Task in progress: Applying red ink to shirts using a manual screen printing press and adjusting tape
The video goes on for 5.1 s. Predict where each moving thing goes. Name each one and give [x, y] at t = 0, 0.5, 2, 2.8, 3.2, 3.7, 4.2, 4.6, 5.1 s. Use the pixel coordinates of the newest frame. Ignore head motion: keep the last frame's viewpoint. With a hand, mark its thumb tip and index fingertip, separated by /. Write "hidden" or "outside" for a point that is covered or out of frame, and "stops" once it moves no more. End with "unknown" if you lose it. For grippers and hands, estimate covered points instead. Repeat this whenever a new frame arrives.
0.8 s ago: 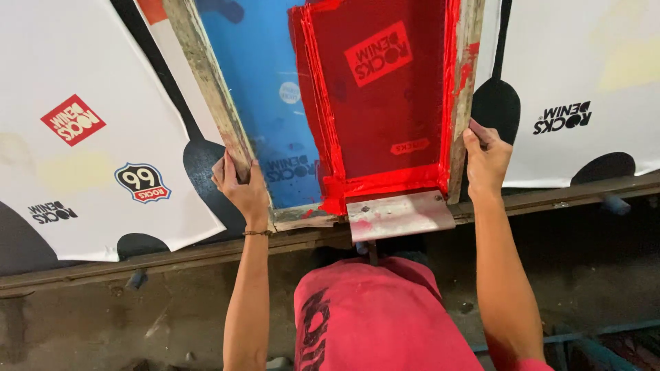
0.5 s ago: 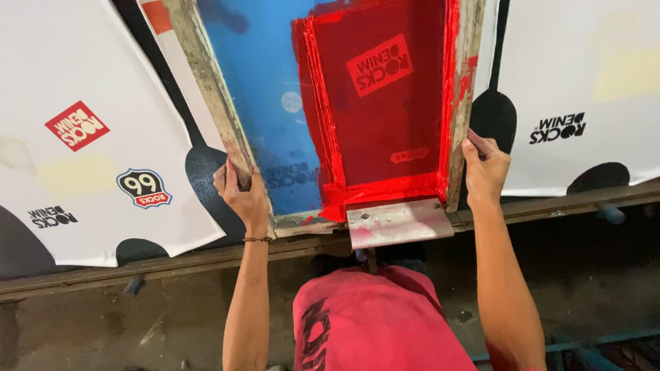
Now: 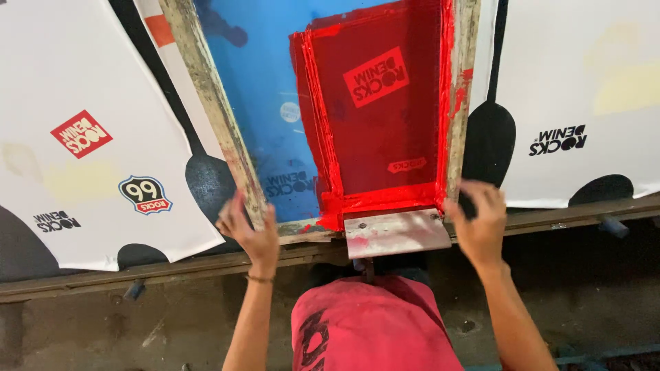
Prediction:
wooden printing screen with blue mesh and red ink: [328, 113] [328, 113] [328, 113] [321, 112] [317, 108] [319, 100] [315, 98] [325, 107] [325, 107]
metal-handled squeegee: [397, 232] [390, 233] [375, 198] [405, 169] [408, 166] [406, 168] [405, 166] [385, 180] [384, 182]
left hand: [273, 206]/[242, 192] [348, 254]/[351, 244] [331, 204]/[332, 200] [253, 185]/[233, 179] [253, 187]/[235, 180] [255, 188]/[237, 181] [252, 187]/[234, 179] [350, 191]/[345, 166] [353, 194]/[343, 185]
right hand: [442, 203]/[456, 187] [418, 244]/[415, 234] [408, 201]/[427, 185] [421, 181]/[439, 166] [422, 184]/[439, 172] [425, 187]/[438, 182] [426, 186]/[438, 179] [404, 189]/[431, 173] [408, 189]/[427, 172]

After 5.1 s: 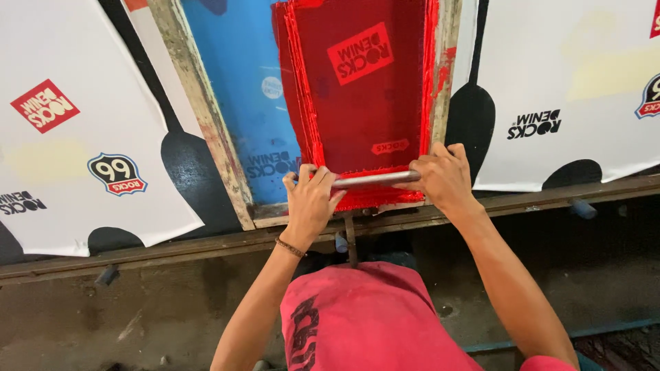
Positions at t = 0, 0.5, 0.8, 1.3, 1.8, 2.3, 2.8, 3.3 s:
metal-handled squeegee: [373, 181] [376, 179] [374, 119] [372, 58] [376, 133] [379, 205] [378, 107] [379, 78]
left hand: [342, 193]/[332, 184] [346, 189]/[338, 177] [339, 134]/[327, 118] [301, 83]/[322, 67] [320, 147]/[332, 144] [339, 222]/[346, 216] [316, 127]/[331, 116] [307, 91]/[330, 88]
right hand: [397, 188]/[416, 172] [401, 186]/[421, 174] [404, 133]/[438, 114] [420, 35]/[431, 49] [413, 124]/[431, 127] [411, 206]/[423, 198] [433, 83]/[441, 100] [432, 53]/[440, 63]

